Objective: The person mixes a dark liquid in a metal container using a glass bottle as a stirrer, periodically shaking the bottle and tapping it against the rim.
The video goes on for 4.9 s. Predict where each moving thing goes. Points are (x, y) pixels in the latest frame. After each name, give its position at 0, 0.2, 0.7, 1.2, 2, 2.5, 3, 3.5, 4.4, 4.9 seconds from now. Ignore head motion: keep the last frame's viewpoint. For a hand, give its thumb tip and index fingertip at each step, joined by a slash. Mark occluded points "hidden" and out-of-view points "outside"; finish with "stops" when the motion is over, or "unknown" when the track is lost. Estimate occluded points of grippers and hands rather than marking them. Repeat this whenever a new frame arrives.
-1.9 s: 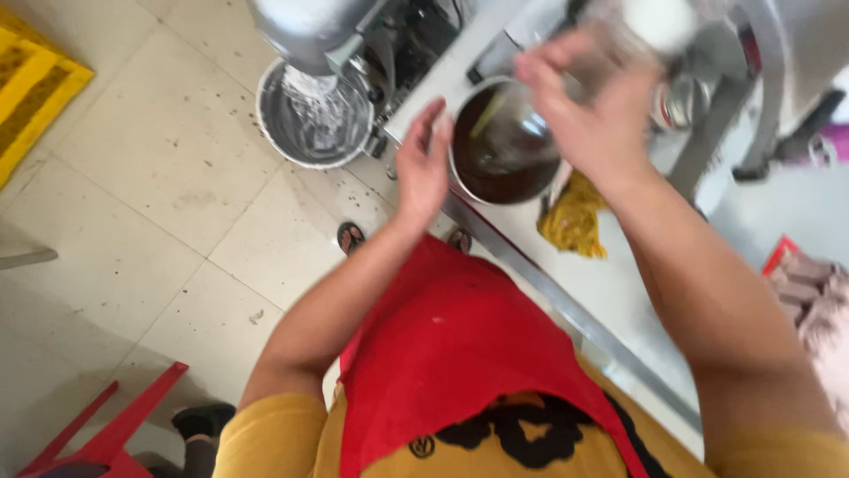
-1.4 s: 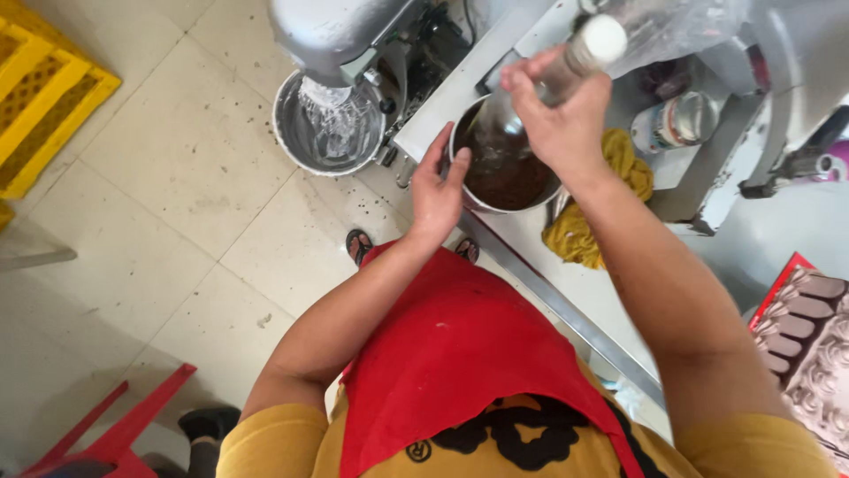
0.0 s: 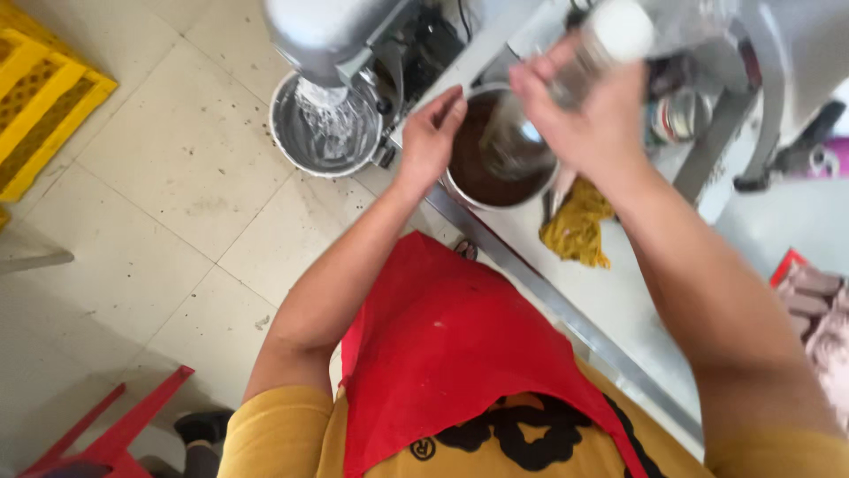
clear glass bottle with white cap: (557, 90) (543, 114) (552, 118) (537, 103) (517, 131) (559, 126) (545, 109) (564, 141) (587, 150) (582, 167)
round metal pot with dark contents: (501, 146) (525, 152) (514, 154) (510, 146) (507, 161) (516, 143) (527, 157) (516, 170) (517, 171) (506, 181)
left hand: (466, 105)/(468, 89) (477, 122)/(474, 104) (463, 111)/(466, 98) (469, 99)/(474, 97) (468, 110)/(474, 101) (479, 96)/(481, 81) (613, 75)/(585, 71) (623, 110)/(582, 136) (654, 130)/(615, 145) (649, 138)/(617, 143)
right hand: (530, 78)/(544, 75) (514, 99)/(526, 100) (507, 89)/(525, 87) (512, 100)/(526, 99) (509, 114)/(522, 109) (508, 107)/(519, 107) (585, 128)/(601, 99) (562, 188)/(573, 173) (568, 180)/(579, 171) (576, 170)/(576, 173)

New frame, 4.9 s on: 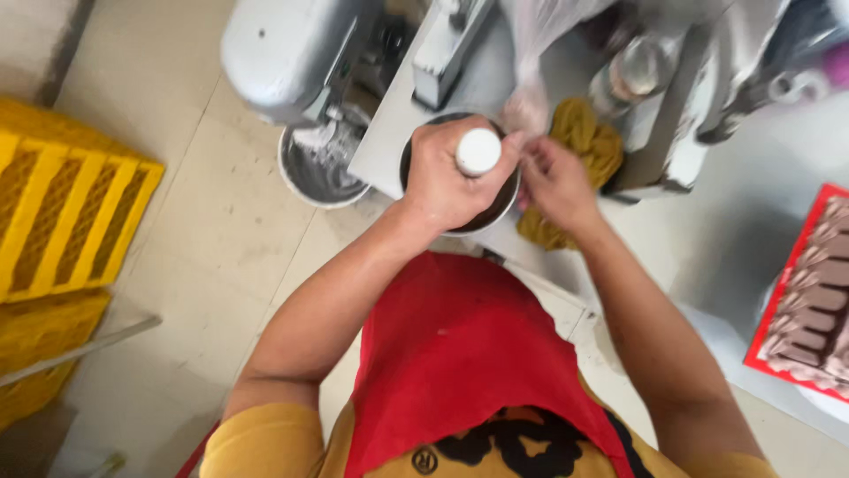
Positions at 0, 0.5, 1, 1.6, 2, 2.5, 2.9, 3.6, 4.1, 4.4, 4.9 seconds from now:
clear glass bottle with white cap: (471, 162) (470, 136) (476, 125) (468, 169) (477, 115) (474, 134) (475, 157) (485, 113) (471, 128) (475, 132) (475, 135)
round metal pot with dark contents: (460, 174) (457, 148) (460, 151) (475, 186) (473, 145) (465, 155) (470, 176) (473, 140) (469, 151) stops
left hand: (529, 114)/(501, 128) (540, 124)/(515, 136) (553, 114)/(527, 118) (533, 106)/(510, 105) (528, 94)/(509, 104) (540, 94)/(514, 118) (538, 113)/(514, 123) (539, 107)/(519, 109) (531, 89)/(500, 113) stops
right hand: (525, 146)/(529, 149) (529, 136)/(533, 130) (525, 141)/(524, 149) (531, 172)/(534, 185) (529, 153)/(533, 162) (522, 149)/(524, 158) (525, 145)/(527, 150) (533, 175)/(533, 190) (529, 177)/(534, 196) (529, 149)/(530, 155) (524, 148)/(531, 147)

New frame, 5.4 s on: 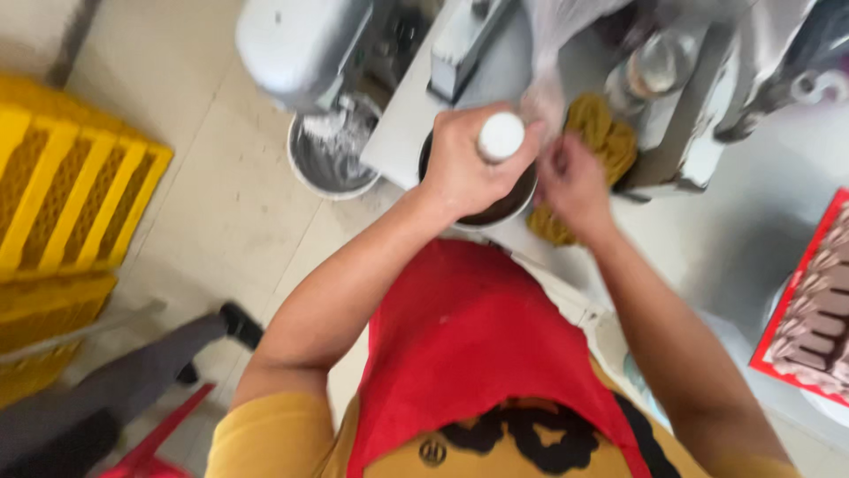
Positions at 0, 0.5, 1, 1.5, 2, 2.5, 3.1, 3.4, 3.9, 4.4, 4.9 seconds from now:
clear glass bottle with white cap: (488, 153) (483, 164) (484, 155) (480, 154) (494, 121) (477, 149) (484, 173) (442, 136) (507, 118) (469, 104) (509, 151)
round metal pot with dark contents: (479, 170) (486, 175) (475, 176) (481, 156) (472, 152) (466, 168) (457, 196) (472, 170) (484, 170) (489, 158) (493, 160)
left hand: (551, 95)/(530, 102) (552, 118)/(521, 138) (556, 108)/(523, 124) (538, 133)/(502, 160) (560, 113)/(539, 118) (541, 128)/(512, 148) (541, 172)/(523, 132) (423, 167)/(410, 141) (430, 130)/(433, 119) (440, 121)/(442, 112) (442, 113)/(447, 107)
right hand: (540, 150)/(546, 152) (538, 168)/(546, 160) (539, 159)/(543, 165) (532, 174)/(532, 183) (540, 139)/(536, 144) (521, 168)/(526, 156) (515, 195)/(551, 125) (412, 138)/(417, 119) (451, 107)/(452, 103) (433, 98)/(447, 88) (458, 125)/(473, 110)

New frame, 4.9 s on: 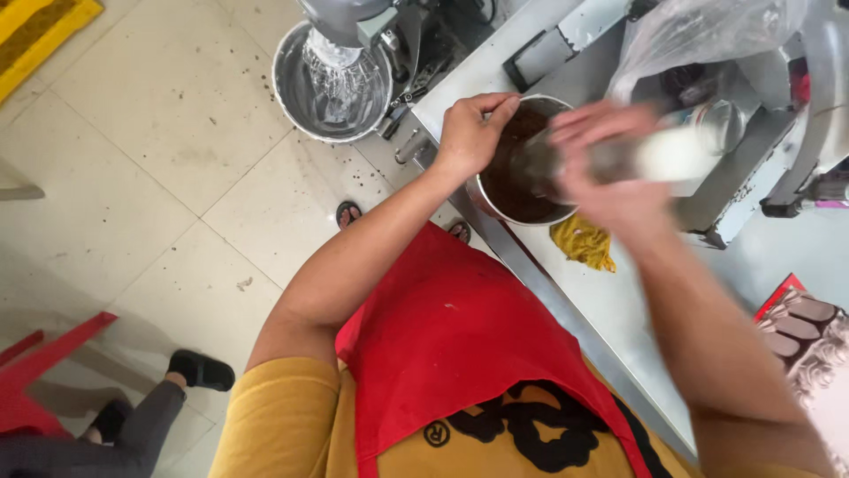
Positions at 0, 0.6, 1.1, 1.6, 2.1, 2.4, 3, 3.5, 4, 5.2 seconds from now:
clear glass bottle with white cap: (610, 159) (603, 142) (576, 141) (674, 136) (597, 93) (611, 87) (576, 114) (642, 106) (584, 121) (607, 138)
round metal pot with dark contents: (531, 162) (519, 166) (534, 164) (535, 158) (540, 141) (545, 150) (536, 169) (532, 165) (540, 172) (540, 156)
left hand: (504, 100)/(506, 96) (477, 105)/(485, 100) (505, 107)/(505, 97) (493, 121)/(489, 99) (492, 106)/(488, 81) (508, 113)/(507, 95) (521, 96)/(522, 100) (504, 92)/(511, 83) (487, 126)/(489, 110) (505, 113)/(509, 102)
right hand: (563, 118)/(588, 108) (539, 110)/(561, 104) (551, 124)/(573, 119) (613, 97)/(631, 90) (556, 89)/(580, 79) (573, 74)/(596, 67) (540, 102)/(559, 99) (587, 67)/(606, 62) (548, 120)/(569, 113) (582, 116)/(607, 111)

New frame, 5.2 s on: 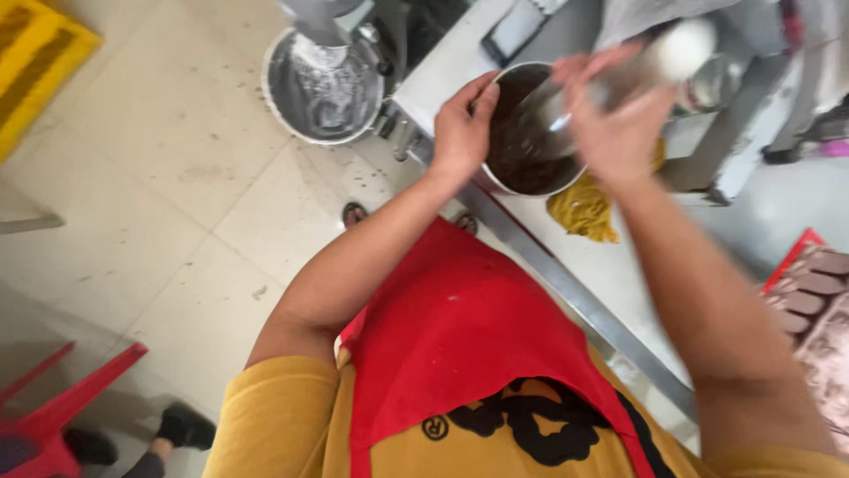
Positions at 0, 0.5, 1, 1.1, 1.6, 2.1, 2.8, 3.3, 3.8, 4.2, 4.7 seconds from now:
clear glass bottle with white cap: (594, 100) (630, 63) (575, 71) (607, 56) (559, 67) (572, 110) (536, 91) (608, 71) (566, 62) (567, 52) (541, 110)
round metal pot with dark contents: (533, 130) (534, 116) (527, 132) (531, 125) (523, 132) (536, 125) (518, 138) (523, 129) (531, 129) (525, 131) (518, 137)
left hand: (492, 87)/(496, 77) (484, 143)/(463, 125) (470, 138)/(454, 113) (465, 111)/(462, 89) (488, 76)/(499, 72) (485, 93)/(482, 69) (485, 85)/(497, 81) (467, 87)/(473, 79) (479, 104)/(472, 81) (486, 76)/(492, 62) (476, 86)/(484, 76)
right hand: (566, 79)/(591, 71) outside/(660, 8) outside/(586, 2) (570, 42)/(574, 40) (542, 55)/(564, 52) (530, 104)/(550, 92) (518, 61)/(536, 53) (571, 62)/(587, 58) (534, 29)/(563, 27) (538, 39)/(564, 32) (510, 88)/(536, 78)

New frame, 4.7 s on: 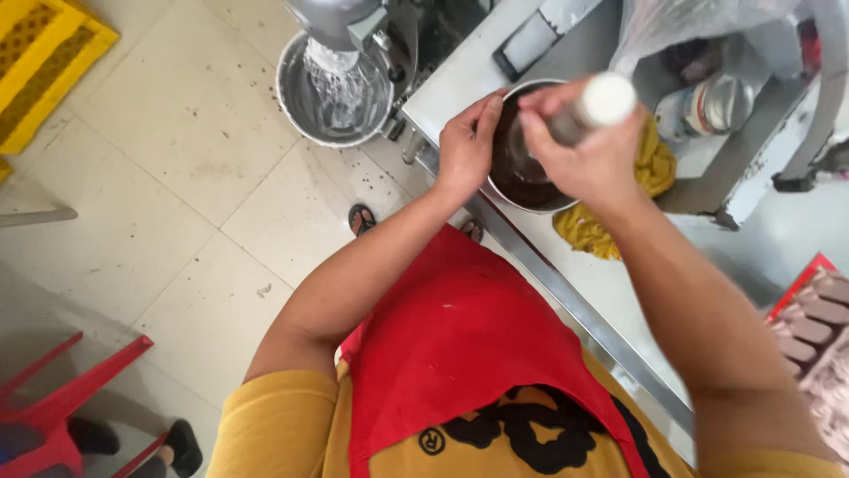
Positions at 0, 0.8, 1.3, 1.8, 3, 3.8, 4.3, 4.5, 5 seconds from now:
clear glass bottle with white cap: (564, 126) (592, 83) (601, 92) (583, 68) (598, 64) (556, 100) (646, 58) (585, 62) (541, 63)
round metal pot with dark contents: (539, 147) (528, 127) (558, 144) (532, 119) (534, 130) (542, 129) (545, 132) (534, 129) (527, 134)
left hand: (499, 94)/(508, 84) (474, 76)/(479, 59) (518, 100)/(523, 94) (505, 60)/(518, 35) (476, 108)/(475, 89) (497, 100)/(494, 79) (491, 113)/(486, 88) (490, 81)/(492, 67) (484, 110)/(477, 83)
right hand: (534, 102)/(561, 94) (568, 70)/(590, 71) (562, 73)/(587, 73) (574, 36)/(599, 33) (554, 49)/(574, 49) (528, 71)/(551, 72) (589, 36)/(605, 40) (580, 21)/(594, 26) (526, 30)/(545, 33)

